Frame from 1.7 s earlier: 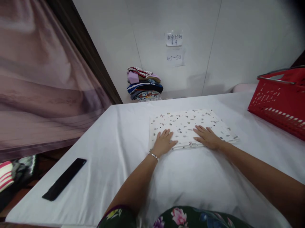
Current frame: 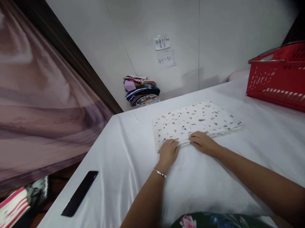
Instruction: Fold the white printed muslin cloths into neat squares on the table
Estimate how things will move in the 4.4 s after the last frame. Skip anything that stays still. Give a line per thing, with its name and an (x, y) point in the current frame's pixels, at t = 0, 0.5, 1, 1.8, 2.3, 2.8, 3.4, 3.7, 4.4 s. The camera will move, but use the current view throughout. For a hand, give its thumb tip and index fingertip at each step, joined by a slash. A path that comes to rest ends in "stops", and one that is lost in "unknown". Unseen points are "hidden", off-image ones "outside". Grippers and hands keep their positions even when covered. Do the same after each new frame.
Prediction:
left hand: (178, 147)/(180, 144) (177, 145)/(179, 142) (180, 148)/(182, 145) (178, 145)/(181, 145) (182, 144)/(184, 146) (181, 144)/(184, 145) (185, 146)/(187, 145) (184, 143)/(188, 145) (186, 147)/(188, 147)

